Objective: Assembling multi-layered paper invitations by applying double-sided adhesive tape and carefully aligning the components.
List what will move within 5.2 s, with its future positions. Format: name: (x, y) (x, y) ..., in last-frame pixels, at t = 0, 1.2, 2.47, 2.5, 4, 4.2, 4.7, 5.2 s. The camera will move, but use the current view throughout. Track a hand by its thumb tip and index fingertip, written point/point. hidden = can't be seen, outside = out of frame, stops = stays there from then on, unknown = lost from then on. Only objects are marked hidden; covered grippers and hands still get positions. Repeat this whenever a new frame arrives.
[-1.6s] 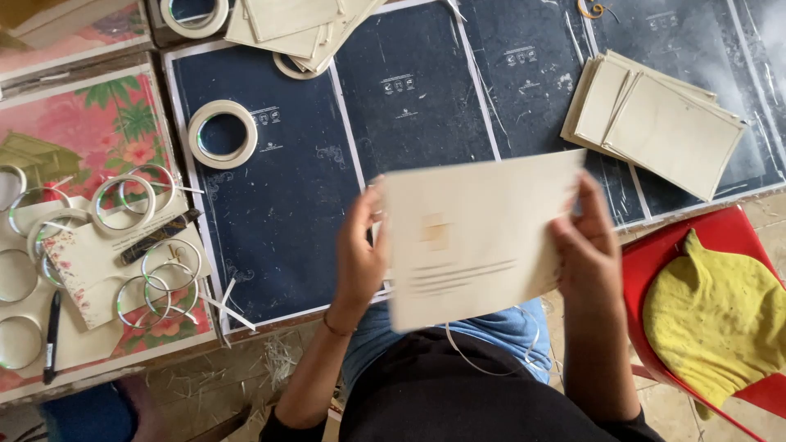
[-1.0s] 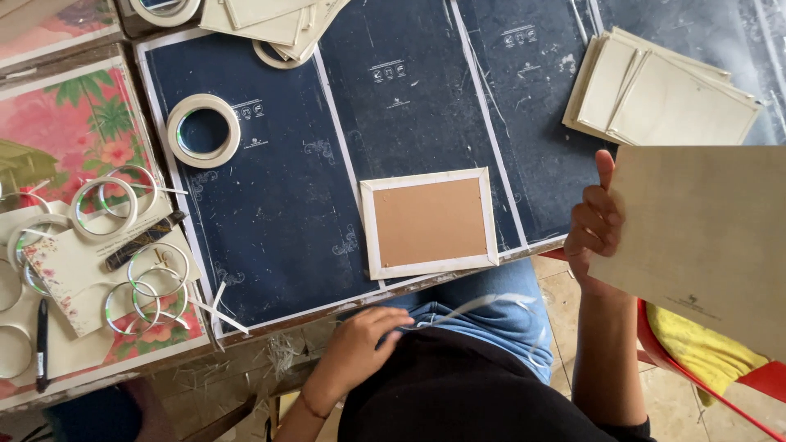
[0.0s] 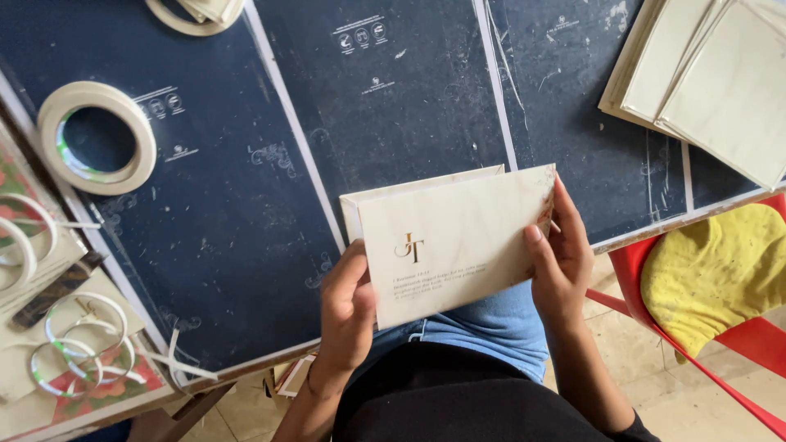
cream folded invitation with JT monogram and floral edge: (457, 246) (425, 227) (426, 229) (426, 229) (434, 236) stops
left hand: (370, 291)/(403, 253) (361, 235)/(356, 258) (358, 239)/(353, 257) (358, 239)/(353, 257) (355, 231)/(353, 245) stops
right hand: (533, 230)/(558, 183) (504, 214)/(514, 188) (505, 211)/(513, 186) (505, 211)/(513, 186) (510, 212)/(515, 192) (505, 210)/(512, 189) stops

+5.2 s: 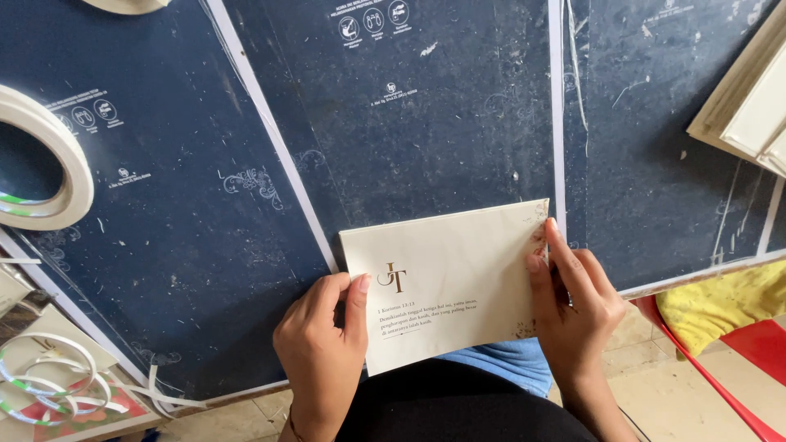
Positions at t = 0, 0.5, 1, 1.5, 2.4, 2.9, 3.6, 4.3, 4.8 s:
cream folded invitation with JT monogram and floral edge: (448, 285) (448, 280) (446, 270) (447, 272) (444, 267) (439, 260) (446, 256) (452, 277) (452, 285)
left hand: (362, 280)/(354, 288) (362, 277)/(352, 290) (361, 269)/(350, 287) (361, 267)/(347, 282) (360, 264)/(346, 281) (368, 264)/(335, 285) (393, 274)/(333, 263) (435, 302)/(407, 248) (449, 272)/(416, 236)
right hand: (537, 254)/(552, 227) (546, 276)/(572, 231) (539, 288)/(555, 246) (532, 290)/(547, 259) (524, 274)/(566, 258) (520, 277)/(549, 261) (527, 272)/(553, 255) (471, 300)/(495, 237) (445, 291)/(480, 224)

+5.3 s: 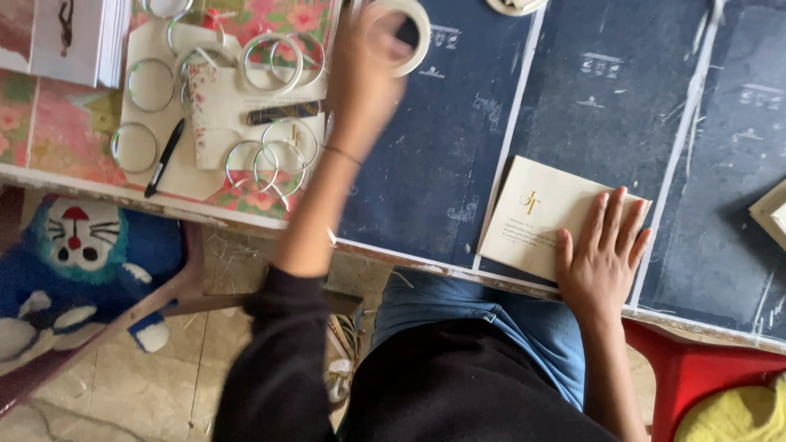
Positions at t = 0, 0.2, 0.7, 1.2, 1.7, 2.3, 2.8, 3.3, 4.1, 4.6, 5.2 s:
cream folded invitation with JT monogram and floral edge: (562, 225) (562, 225) (562, 225) (562, 225) (562, 225) (562, 225) (561, 218) (556, 224) (595, 216) (579, 219) (579, 224)
red utility knife: hidden hidden hidden hidden (428, 109) (662, 187) (644, 194) (541, 219) (586, 221) (614, 223) (637, 171)
thin, nearly empty tape ring: hidden hidden hidden hidden (396, 138) (345, 96) stops
left hand: (388, 55)/(400, 18) (233, 14)/outside unknown
right hand: (561, 232)/(606, 195) (565, 232)/(609, 195) (593, 240)/(623, 199) (627, 172)/(661, 129) (433, 120)/(429, 92) (653, 202)/(661, 176) (646, 215)/(643, 193) (557, 219)/(537, 205) (495, 237)/(491, 238) (619, 242)/(612, 216) (642, 189)/(643, 164)

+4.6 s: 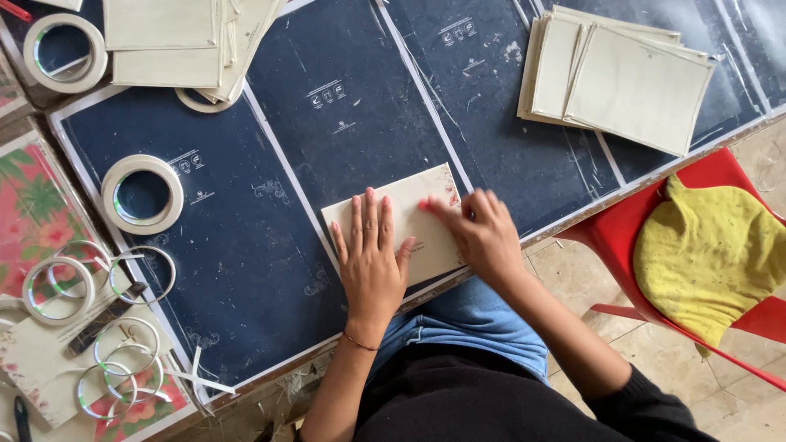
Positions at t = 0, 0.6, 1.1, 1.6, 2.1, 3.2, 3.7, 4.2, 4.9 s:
cream folded invitation with JT monogram and floral edge: (399, 231) (403, 234) (398, 232) (400, 232) (397, 234) (395, 232) (385, 206) (395, 205) (391, 210)
red utility knife: (434, 206) (415, 158) (458, 207) (471, 205) (489, 189) (460, 220) (505, 147) (448, 267) (445, 225)
left hand: (416, 239)/(388, 198) (415, 232)/(381, 187) (412, 231)/(371, 189) (433, 291)/(414, 209) (422, 290)/(419, 221) (382, 285)/(380, 208) (322, 172)/(309, 128) (366, 185)/(284, 143) (351, 194)/(269, 165)
right hand: (449, 218)/(428, 203) (432, 166)/(414, 151) (447, 228)/(462, 196) (454, 225)/(467, 187) (475, 211)/(477, 191) (460, 263)/(433, 211) (511, 162)/(500, 142) (463, 273)/(454, 256) (465, 235)/(447, 216)

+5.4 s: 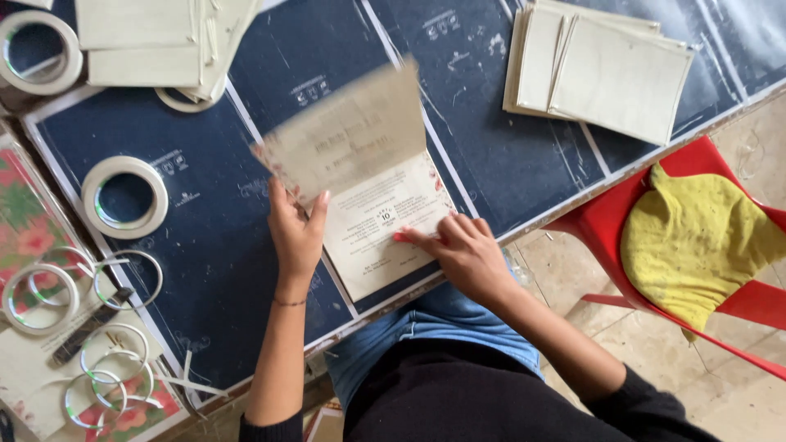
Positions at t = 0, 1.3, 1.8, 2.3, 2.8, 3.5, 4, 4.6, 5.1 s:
cream folded invitation with JT monogram and floral edge: (375, 190) (414, 228) (384, 213) (382, 216) (402, 247) stops
red utility knife: (405, 237) (443, 161) (428, 164) (429, 164) (426, 162) (425, 161) (426, 162) (446, 155) (462, 149)
plain cream card with small logo: outside outside outside outside outside (161, 14) (234, 20) (376, 195) (387, 216)
left hand: (327, 195)/(291, 168) (401, 221)/(374, 178) (401, 220)/(374, 178) (401, 220)/(375, 178) (232, 84)/(192, 49) (229, 86)/(198, 67) (215, 125)/(216, 106) (353, 261)/(362, 250) (340, 263)/(346, 237)
right hand: (436, 237)/(407, 226) (435, 172)/(439, 153) (420, 180)/(427, 157) (419, 181)/(428, 160) (418, 180)/(427, 158) (417, 179)/(427, 159) (419, 179)/(426, 156) (442, 177)/(439, 149) (451, 159)/(455, 144)

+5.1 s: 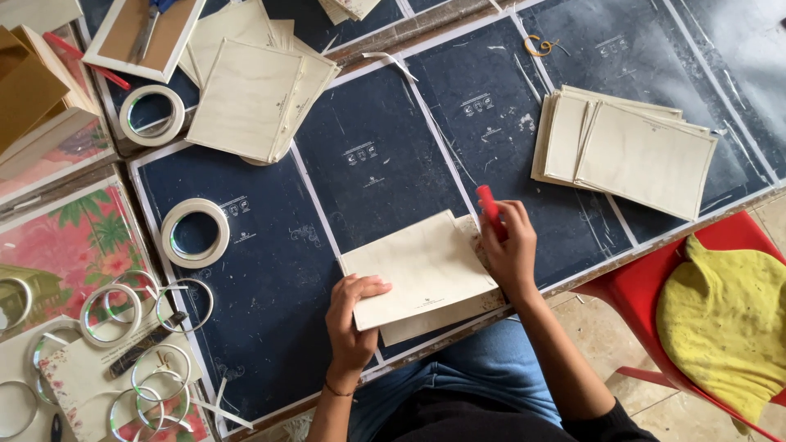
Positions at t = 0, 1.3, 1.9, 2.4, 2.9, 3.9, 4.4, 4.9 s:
red utility knife: (491, 211) (488, 210) (487, 209) (486, 210) (482, 212) (539, 131) outside outside
plain cream card with small logo: (420, 269) (426, 271) (425, 271) (429, 270) (426, 270) (423, 268) (414, 250) (413, 239)
left hand: (373, 308)/(381, 285) (380, 314)/(383, 289) (380, 313)/(383, 288) (379, 311)/(383, 288) (379, 310)/(384, 290) (378, 313)/(379, 288) (380, 309)/(379, 283) (392, 301)/(384, 283)
right hand: (481, 219)/(485, 207) (481, 220)/(478, 210) (480, 220)/(476, 211) (480, 220)/(475, 211) (477, 220)/(474, 211) (518, 117)/(502, 111) outside outside

